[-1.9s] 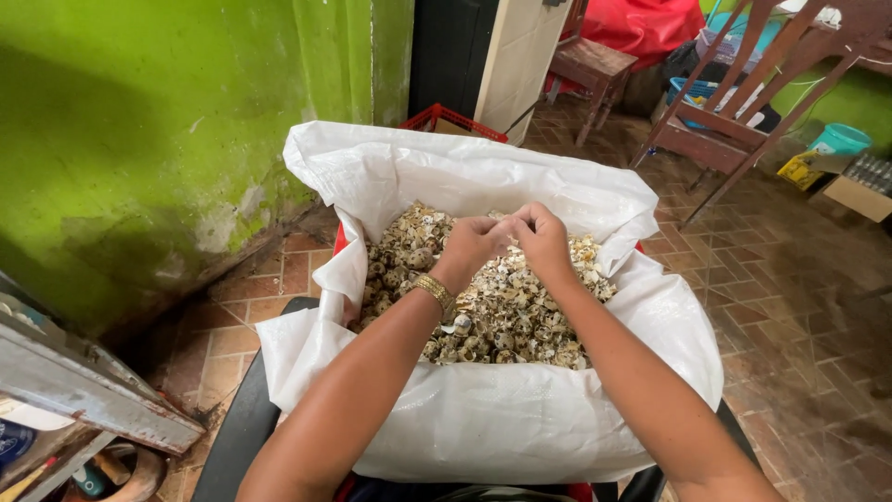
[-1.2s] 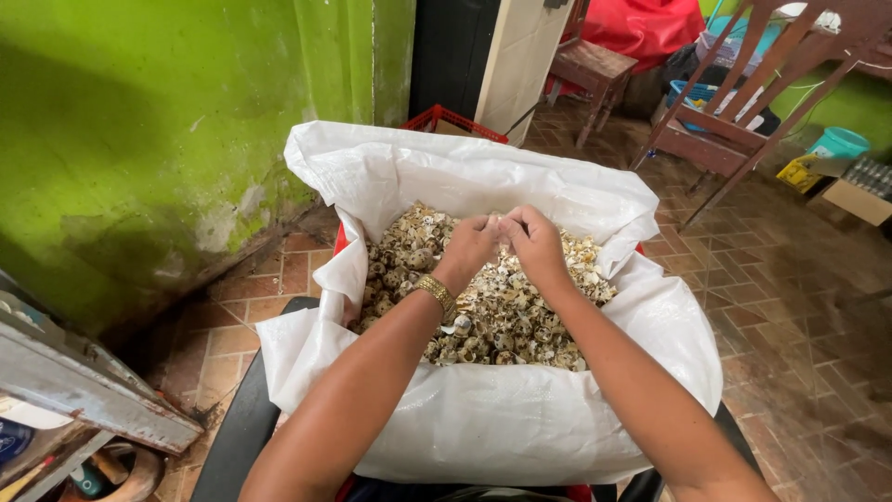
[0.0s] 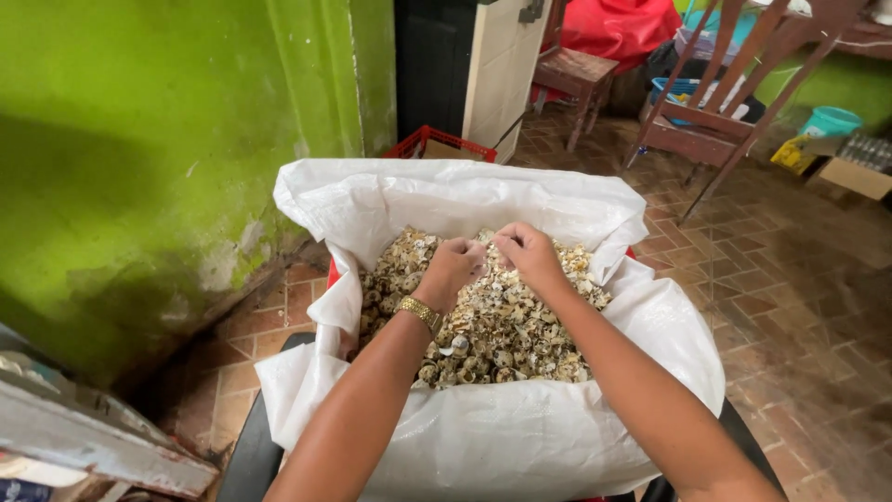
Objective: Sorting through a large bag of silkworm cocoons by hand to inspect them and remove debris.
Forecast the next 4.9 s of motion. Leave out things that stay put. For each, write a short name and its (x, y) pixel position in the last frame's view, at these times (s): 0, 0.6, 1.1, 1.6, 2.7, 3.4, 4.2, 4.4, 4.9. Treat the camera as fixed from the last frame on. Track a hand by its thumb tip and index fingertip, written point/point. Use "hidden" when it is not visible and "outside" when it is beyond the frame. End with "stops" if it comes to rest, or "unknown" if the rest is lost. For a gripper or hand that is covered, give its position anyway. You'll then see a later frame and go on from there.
small pale cocoon piece: hidden hidden hidden (496, 274) (477, 255) (478, 239) (494, 235) (482, 235) (484, 236)
left hand: (481, 248)/(484, 255) (486, 265)/(481, 275) (489, 252)/(478, 272) (510, 290)/(511, 280) (479, 247)/(483, 250) (479, 239)/(471, 262) (494, 237)/(490, 257) (474, 229)/(474, 255) (492, 242)/(497, 267)
right hand: (499, 237)/(495, 241) (503, 244)/(500, 253) (520, 293)/(525, 294) (505, 275)/(504, 290) (480, 254)/(489, 265) (484, 242)/(479, 243) (496, 232)/(487, 252) (485, 236)/(479, 239) (502, 235)/(490, 247)

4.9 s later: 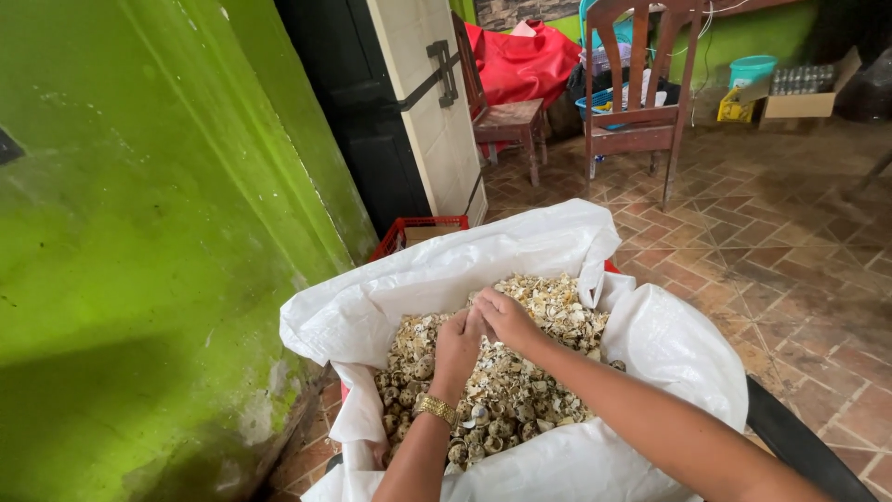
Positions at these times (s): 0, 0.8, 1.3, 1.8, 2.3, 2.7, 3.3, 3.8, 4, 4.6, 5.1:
small pale cocoon piece: hidden hidden hidden (495, 339) (489, 313) (480, 319) (484, 309) (484, 314) (479, 314) (482, 313) hidden
left hand: (473, 309)/(488, 329) (471, 322)/(470, 318) (455, 315)/(451, 335) (459, 324)/(460, 333) (505, 335)/(490, 312) (494, 333)/(481, 322) (487, 323)/(481, 320) (485, 330)/(476, 324) (479, 316)/(479, 318) (483, 318)/(483, 321) (472, 305)/(492, 323)
right hand: (480, 300)/(474, 315) (480, 307)/(470, 314) (487, 386)/(475, 384) (498, 352)/(494, 345) (490, 317)/(493, 323) (488, 316)/(494, 336) (493, 316)/(481, 329) (485, 309)/(476, 324) (488, 312)/(479, 322) (492, 308)/(488, 312) (476, 322)/(482, 316)

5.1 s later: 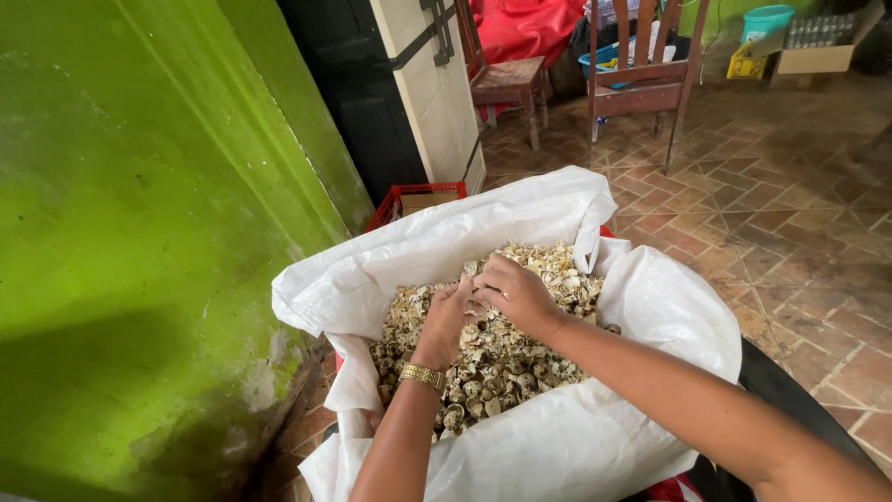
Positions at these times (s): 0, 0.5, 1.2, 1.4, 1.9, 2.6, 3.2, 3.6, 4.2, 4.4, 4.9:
left hand: (467, 274)/(488, 292) (473, 281)/(476, 285) (461, 297)/(463, 311) (489, 314)/(487, 307) (477, 295)/(475, 284) (467, 295)/(458, 309) (468, 298)/(466, 299) (475, 290)/(481, 298) (484, 287)/(481, 313) (482, 295)/(479, 293) (469, 317)/(468, 320)
right hand: (472, 292)/(477, 285) (463, 294)/(458, 281) (488, 300)/(488, 305) (489, 297)/(485, 299) (483, 284)/(484, 295) (495, 311)/(491, 285) (473, 305)/(466, 292) (481, 293)/(479, 289) (484, 293)/(489, 300) (485, 296)/(492, 304) (490, 288)/(485, 291)

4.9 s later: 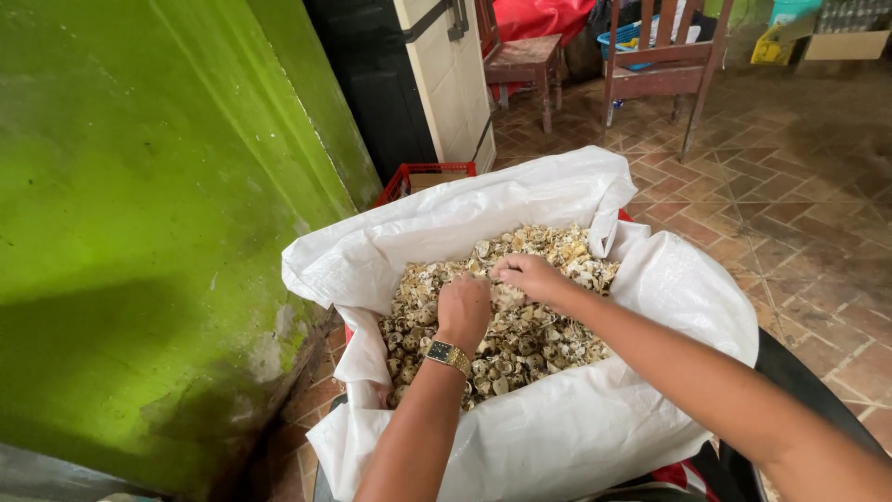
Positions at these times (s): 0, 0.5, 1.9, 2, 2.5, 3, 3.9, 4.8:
small pale cocoon piece: hidden hidden (503, 284) (499, 283) (496, 272) (506, 267) (502, 275) (499, 265)
left hand: (479, 302)/(477, 305) (478, 305)/(474, 312) (503, 290)/(498, 288) (512, 291)/(501, 289) (497, 282)/(491, 285) (522, 284)/(504, 264) (498, 278)/(495, 267) (500, 282)/(498, 275)
right hand: (502, 274)/(496, 276) (511, 264)/(500, 276) (516, 290)/(509, 291) (509, 286)/(508, 281) (501, 272)/(493, 276) (505, 267)/(508, 271) (501, 277)/(502, 280) (502, 265)/(502, 275)

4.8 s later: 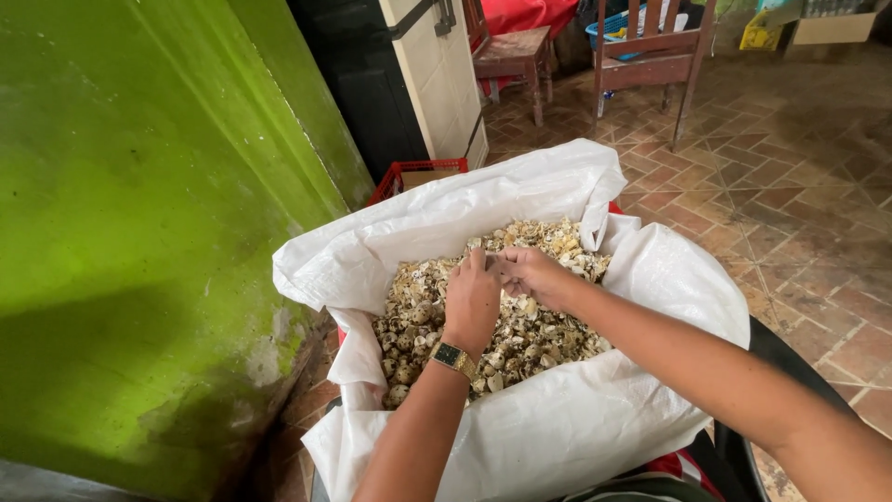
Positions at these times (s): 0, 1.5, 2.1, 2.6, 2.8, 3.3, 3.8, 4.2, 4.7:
left hand: (492, 278)/(490, 272) (476, 273)/(479, 284) (475, 267)/(479, 286) (477, 263)/(474, 295) (479, 273)/(476, 289) (459, 266)/(455, 263) (486, 278)/(482, 282) (492, 278)/(480, 275) (479, 275)/(481, 280)
right hand: (494, 261)/(494, 271) (483, 276)/(491, 284) (495, 267)/(488, 277) (495, 269)/(493, 276) (494, 273)/(484, 277) (480, 351)/(466, 348) (493, 273)/(500, 286) (492, 267)/(491, 281) (485, 273)/(480, 265)

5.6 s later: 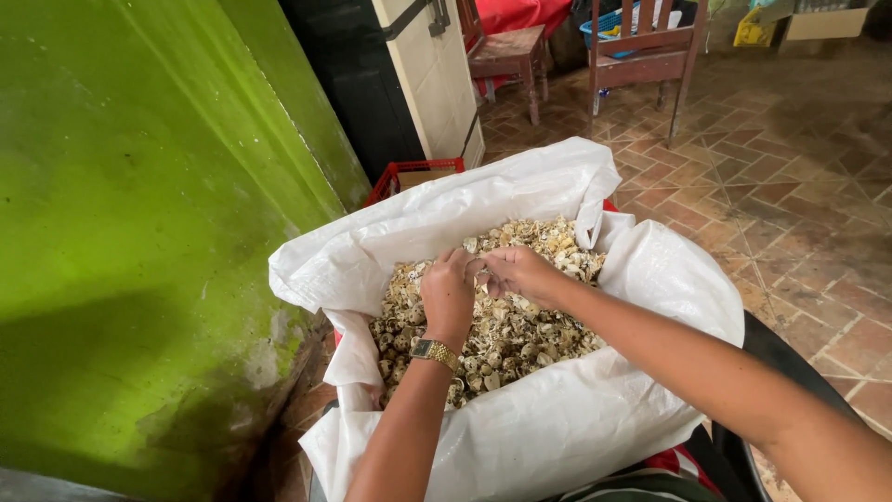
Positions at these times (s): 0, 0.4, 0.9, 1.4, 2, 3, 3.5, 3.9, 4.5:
left hand: (478, 260)/(471, 266) (489, 265)/(486, 262) (471, 260)/(471, 264) (483, 267)/(483, 263) (473, 260)/(490, 268) (486, 262)/(490, 261) (494, 265)/(485, 263) (468, 255)/(487, 273) (477, 256)/(495, 276)
right hand: (487, 259)/(478, 272) (486, 255)/(487, 262) (481, 263)/(475, 270) (487, 253)/(487, 273) (474, 266)/(478, 262) (488, 243)/(494, 253) (492, 241)/(479, 275) (469, 277)/(474, 257) (487, 254)/(492, 271)

